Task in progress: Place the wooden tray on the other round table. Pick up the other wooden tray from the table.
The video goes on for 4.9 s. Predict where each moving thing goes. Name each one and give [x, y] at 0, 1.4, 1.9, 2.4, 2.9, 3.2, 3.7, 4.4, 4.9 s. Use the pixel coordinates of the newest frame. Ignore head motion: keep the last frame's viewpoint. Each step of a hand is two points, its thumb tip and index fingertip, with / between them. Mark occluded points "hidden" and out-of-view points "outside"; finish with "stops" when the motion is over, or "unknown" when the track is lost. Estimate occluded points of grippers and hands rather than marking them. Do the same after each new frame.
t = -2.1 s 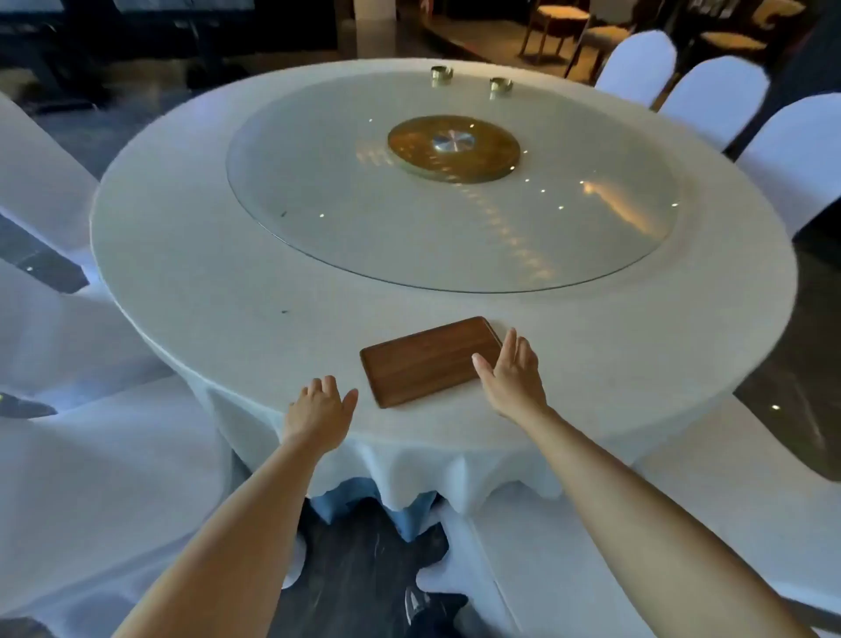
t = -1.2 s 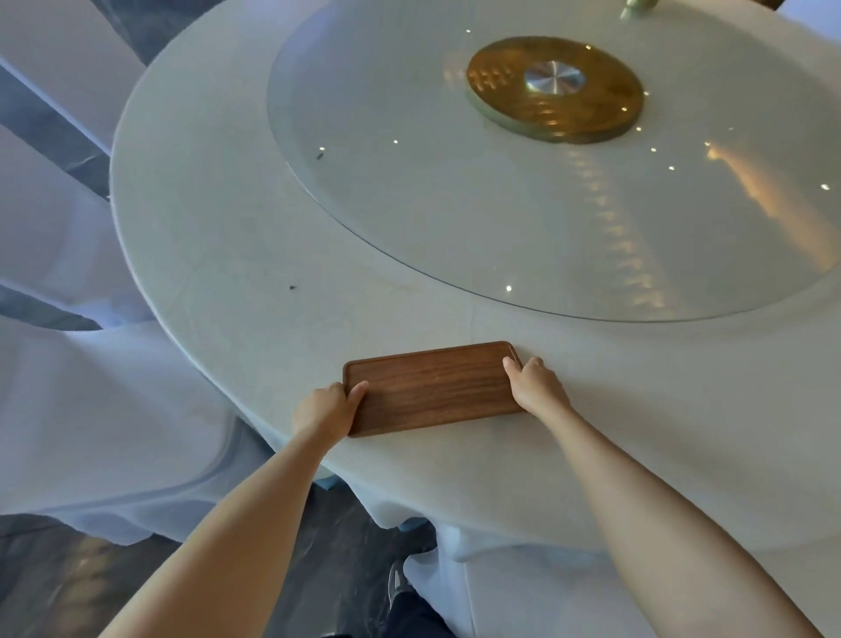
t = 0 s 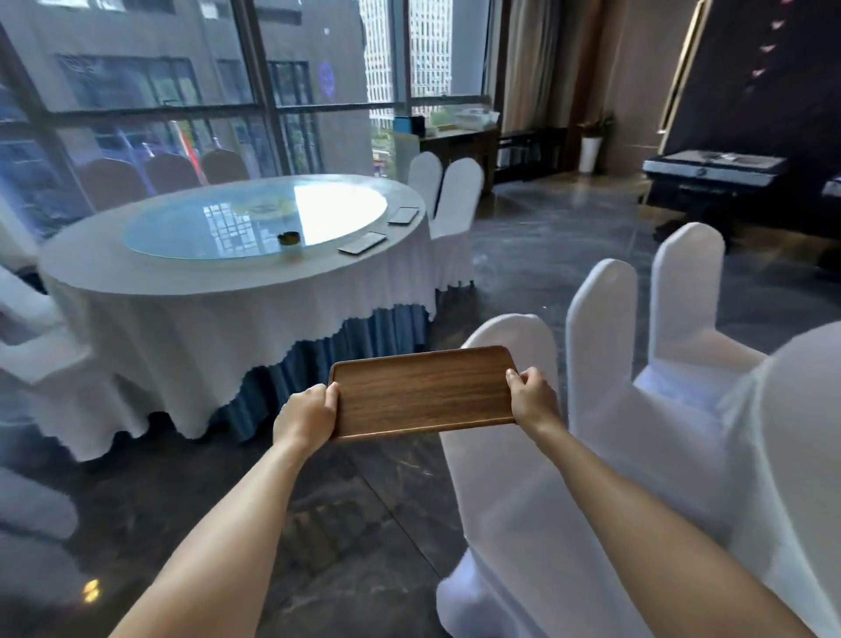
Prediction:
rectangular wooden tray: [422, 392] [376, 233] [370, 232] stops
left hand: [329, 380]/[327, 409] [343, 232]/[341, 244] [343, 236]/[343, 248] [344, 246]/[348, 255] [341, 245]/[342, 255] [343, 230]/[343, 238] [382, 215]/[381, 223] [393, 222]/[394, 232] [378, 216]/[378, 226]
right hand: [511, 367]/[510, 382] [409, 225]/[410, 231] [393, 221]/[395, 230] [379, 230]/[385, 233] [378, 229]/[384, 233] [383, 219]/[387, 223] [405, 202]/[409, 207] [412, 208]/[417, 213] [405, 207]/[411, 211]

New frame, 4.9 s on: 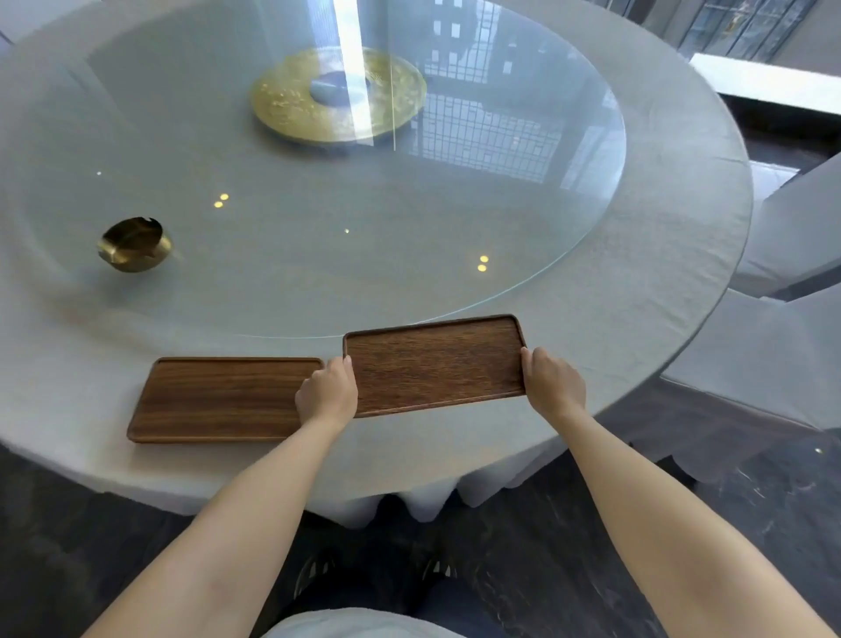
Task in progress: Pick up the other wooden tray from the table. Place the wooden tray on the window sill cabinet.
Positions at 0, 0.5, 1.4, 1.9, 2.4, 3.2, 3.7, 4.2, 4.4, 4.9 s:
dark rectangular wooden tray: [435, 364] [248, 384] [236, 397] [265, 398] [538, 439] outside outside outside outside outside
left hand: [343, 352]/[335, 370] [146, 362]/[148, 378] [151, 372]/[147, 388] [189, 366]/[178, 390] [476, 363]/[448, 376] outside outside outside outside outside
right hand: [527, 350]/[534, 374] [341, 375]/[355, 394] [319, 382]/[326, 409] [346, 387]/[348, 416] [653, 485]/[626, 515] outside outside outside outside outside

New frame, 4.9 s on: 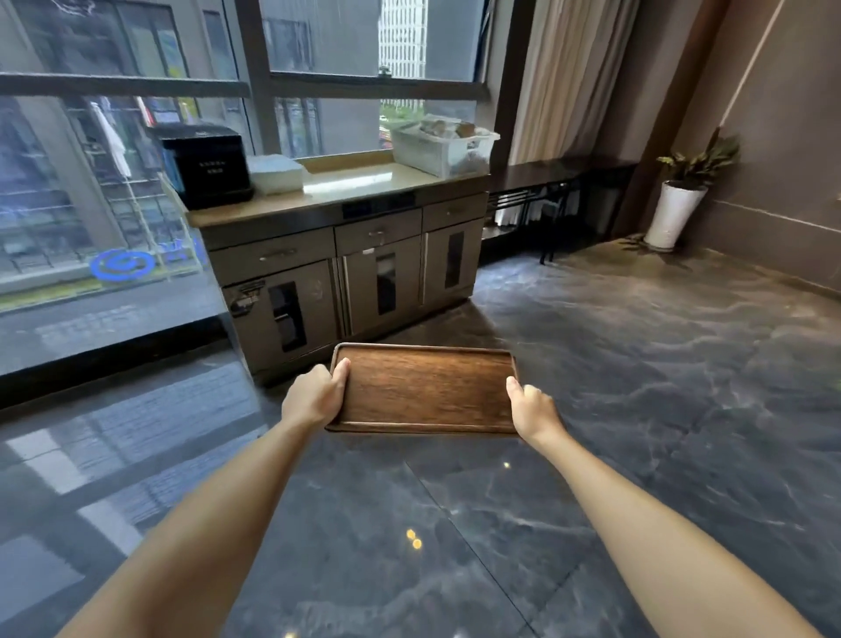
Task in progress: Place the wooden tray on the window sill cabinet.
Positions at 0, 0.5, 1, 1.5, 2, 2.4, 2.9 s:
dark rectangular wooden tray: [423, 388] [411, 245] [388, 197] [372, 173] [353, 165] [344, 168] [338, 172]
left hand: [342, 357]/[329, 387] [364, 230]/[354, 252] [356, 186]/[349, 203] [344, 166]/[341, 179] [328, 159]/[327, 172] [319, 164]/[318, 175] [313, 166]/[313, 178]
right hand: [511, 376]/[511, 402] [458, 228]/[458, 249] [420, 184]/[422, 200] [394, 163]/[396, 175] [372, 157]/[376, 166] [363, 159]/[366, 168] [357, 161]/[360, 171]

